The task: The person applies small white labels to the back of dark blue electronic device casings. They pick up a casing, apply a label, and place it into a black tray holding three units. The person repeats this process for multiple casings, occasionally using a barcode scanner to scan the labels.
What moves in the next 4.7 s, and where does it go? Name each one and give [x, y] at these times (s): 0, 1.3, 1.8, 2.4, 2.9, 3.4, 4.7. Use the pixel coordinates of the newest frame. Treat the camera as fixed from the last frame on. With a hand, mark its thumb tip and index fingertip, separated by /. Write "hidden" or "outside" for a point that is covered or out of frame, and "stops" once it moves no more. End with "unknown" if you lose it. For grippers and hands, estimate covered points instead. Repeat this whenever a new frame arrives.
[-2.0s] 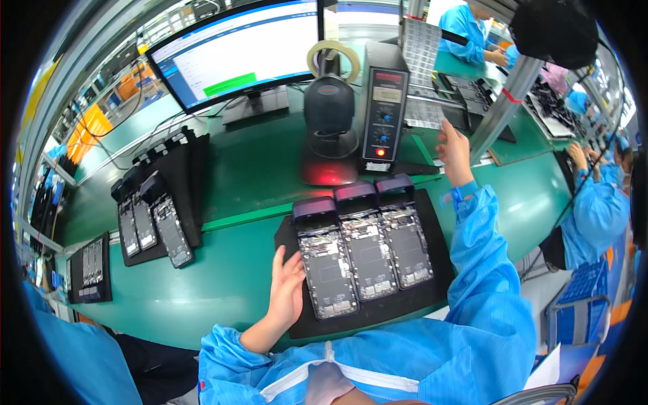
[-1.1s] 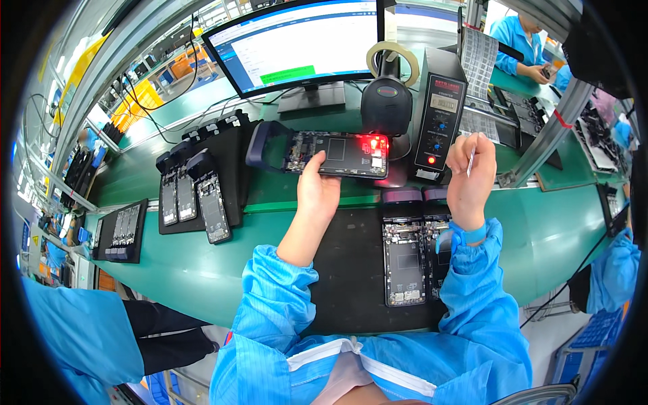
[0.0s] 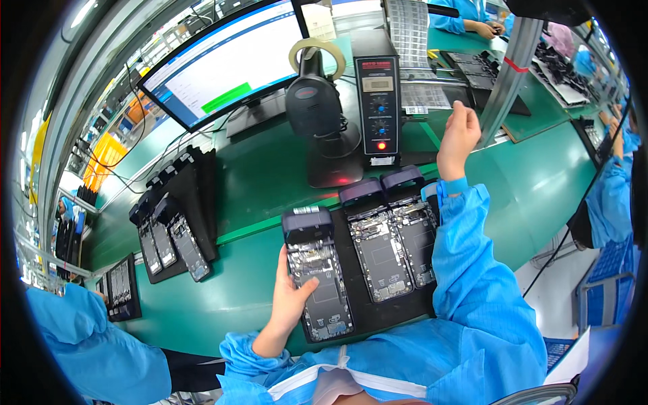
dark blue device casing: [376, 243] [321, 225] [272, 178] [339, 218] [368, 262] [391, 276] [391, 276]
dark blue device casing: [413, 228] [413, 228] [413, 228] [413, 228] [413, 228] [405, 245] [261, 178]
small white label: hidden [351, 135] [422, 135] [340, 211] [352, 199] [341, 206] [341, 206]
left hand: [318, 280]/[291, 245] [324, 243]/[333, 219] [284, 183]/[284, 171] [356, 238]/[348, 222] [370, 279]/[354, 248] [407, 272]/[399, 239] [271, 177]/[279, 169]
right hand: [455, 104]/[451, 112] [364, 136]/[359, 141] [416, 132]/[416, 131] [322, 234]/[336, 191] [385, 178]/[389, 169] [371, 219]/[372, 194] [389, 118]/[389, 140]

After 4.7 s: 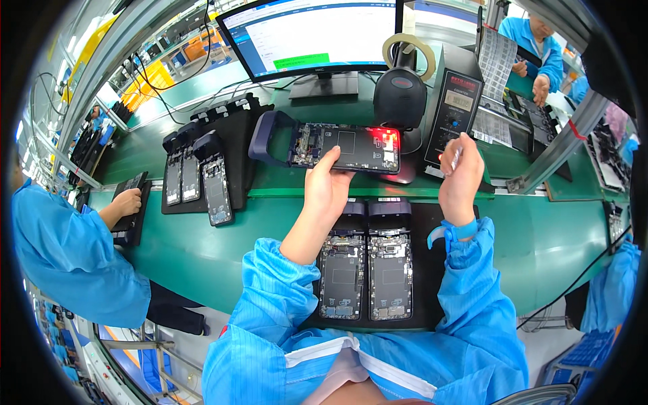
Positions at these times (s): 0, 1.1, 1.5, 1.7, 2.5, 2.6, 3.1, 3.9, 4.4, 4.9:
dark blue device casing: [342, 263] [342, 263] [342, 263] [342, 263] [342, 263] [342, 263] [342, 263] [355, 245] [481, 283] [508, 276]
dark blue device casing: [390, 261] [390, 261] [390, 261] [390, 261] [390, 261] [390, 261] [390, 261] [393, 250] [506, 284] [532, 276]
dark blue device casing: [326, 145] [394, 225] [377, 241] [362, 232] [450, 263] [450, 264] [450, 264] [428, 260] [531, 277] [551, 272]
black tray: [395, 268] [395, 268] [395, 268] [395, 268] [395, 268] [395, 268] [395, 268] [399, 256] [505, 284] [527, 277]
small white label: [345, 198] [345, 198] [345, 198] [345, 198] [345, 198] [345, 198] [345, 198] [346, 194] [476, 225] [509, 229]
small white label: [389, 199] [389, 199] [389, 199] [389, 199] [389, 199] [389, 199] [389, 199] [391, 195] [512, 225] [537, 225]
small white label: [456, 158] [437, 242] [390, 269] [355, 230] [459, 206] [458, 207] [458, 207] [429, 202] [535, 223] [555, 221]
left hand: [334, 147]/[343, 142] [385, 236]/[383, 179] [381, 242]/[382, 191] [378, 273]/[381, 221] [332, 296]/[319, 261] [329, 297]/[320, 263] [328, 302]/[322, 266] [320, 306]/[319, 260] [421, 321]/[445, 285] [426, 311]/[456, 293]
right hand: [463, 134]/[457, 154] [399, 271]/[428, 236] [380, 279]/[392, 220] [398, 264]/[409, 206] [467, 267]/[476, 246] [467, 268]/[475, 247] [477, 269]/[480, 254] [453, 273]/[456, 256] [430, 313]/[451, 289] [466, 311]/[480, 292]

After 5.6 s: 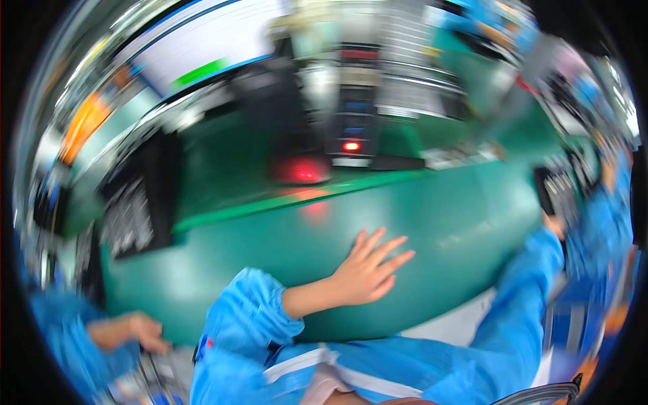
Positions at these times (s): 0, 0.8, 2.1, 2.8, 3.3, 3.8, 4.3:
black tray: [559, 196] [547, 202] stops
black tray: [137, 211] [139, 213] [137, 223] [188, 270] [283, 290] [283, 281] [330, 256]
dark blue device casing: hidden [104, 225] [102, 230] [130, 262] [228, 286] [226, 288] [290, 263]
dark blue device casing: hidden [118, 210] [121, 217] [169, 251] [272, 274] [269, 279] [336, 251]
dark blue device casing: hidden [143, 198] [146, 210] [217, 255] [324, 273] [321, 276] [380, 242]
left hand: [388, 274]/[406, 249] [127, 246]/[132, 242] [131, 251]/[124, 248] [195, 316]/[166, 304] [246, 351]/[250, 344] [223, 311]/[207, 285] [287, 297]/[266, 265]
right hand: [541, 214]/[555, 218] [431, 222]/[430, 213] [160, 220]/[174, 204] [281, 299]/[274, 247] [401, 295]/[393, 272] [361, 311]/[365, 279] [475, 198]/[476, 187]

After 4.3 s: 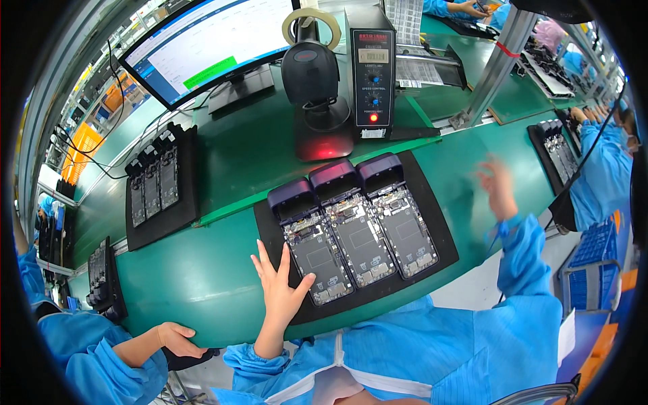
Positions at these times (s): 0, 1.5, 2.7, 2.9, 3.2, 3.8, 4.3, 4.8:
dark blue device casing: [311, 245] [311, 245] [311, 245] [311, 245] [311, 245] [276, 248] [256, 146] [248, 156]
small white label: hidden hidden hidden hidden hidden [330, 121] [405, 105] [359, 125]
left hand: [310, 277]/[287, 246] [305, 275]/[289, 250] [303, 264]/[286, 237] [303, 263]/[275, 233] [287, 246]/[267, 223] [281, 262]/[286, 236] [266, 144]/[277, 134] [260, 154]/[268, 142]

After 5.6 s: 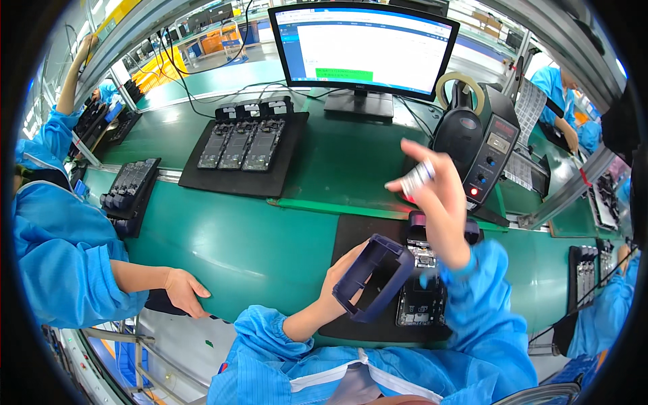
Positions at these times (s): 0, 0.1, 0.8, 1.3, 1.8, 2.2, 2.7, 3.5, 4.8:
dark blue device casing: [373, 278] [383, 284] [346, 246] [347, 260] [348, 280] [366, 289] [395, 252] [394, 257] [397, 267]
small white label: [417, 178] [394, 122] [366, 269] [357, 270] [356, 293] [372, 314] [409, 234] [402, 240] [383, 267]
left hand: [369, 275]/[371, 247] [374, 278]/[374, 244] [368, 252]/[371, 233] [375, 253]/[377, 233] [376, 261]/[377, 240] [372, 271]/[368, 247] [375, 278]/[367, 258] [373, 279]/[367, 259] [373, 286]/[371, 267]
right hand: [419, 187]/[417, 162] [395, 146]/[406, 120] [354, 289]/[373, 258] [349, 287]/[375, 243] [354, 293]/[357, 253] [380, 298]/[389, 268] [414, 260]/[443, 223] [413, 265]/[442, 227] [416, 289]/[414, 251]

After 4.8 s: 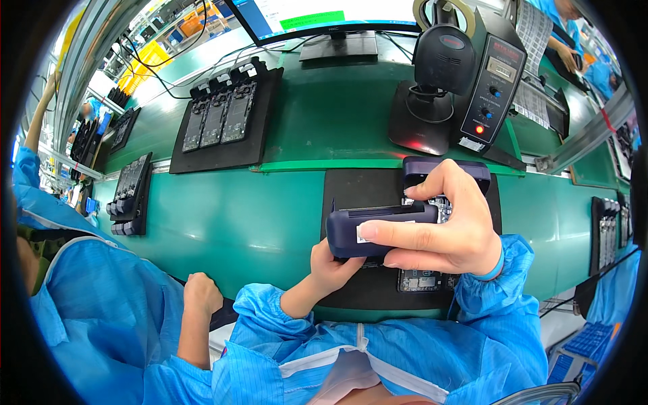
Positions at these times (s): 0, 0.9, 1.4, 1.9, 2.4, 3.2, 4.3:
dark blue device casing: [380, 233] [381, 239] [380, 242] [385, 242] [384, 238] [346, 233] [352, 231]
dark blue device casing: [423, 218] [423, 218] [423, 218] [423, 218] [423, 218] [423, 218] [438, 243]
small white label: [364, 233] [386, 242] [382, 249] [389, 248] [388, 242] [350, 161] [359, 167]
left hand: [364, 251]/[360, 229] [368, 257]/[359, 232] [366, 258]/[358, 234] [367, 257]/[360, 233] [365, 254]/[358, 232] [342, 248]/[341, 228] [420, 247]/[423, 224]
right hand: [397, 264]/[382, 221] [384, 265]/[398, 214] [384, 275]/[397, 227] [386, 279]/[400, 227] [386, 270]/[392, 230] [549, 129]/[535, 134] [502, 113]/[490, 133]

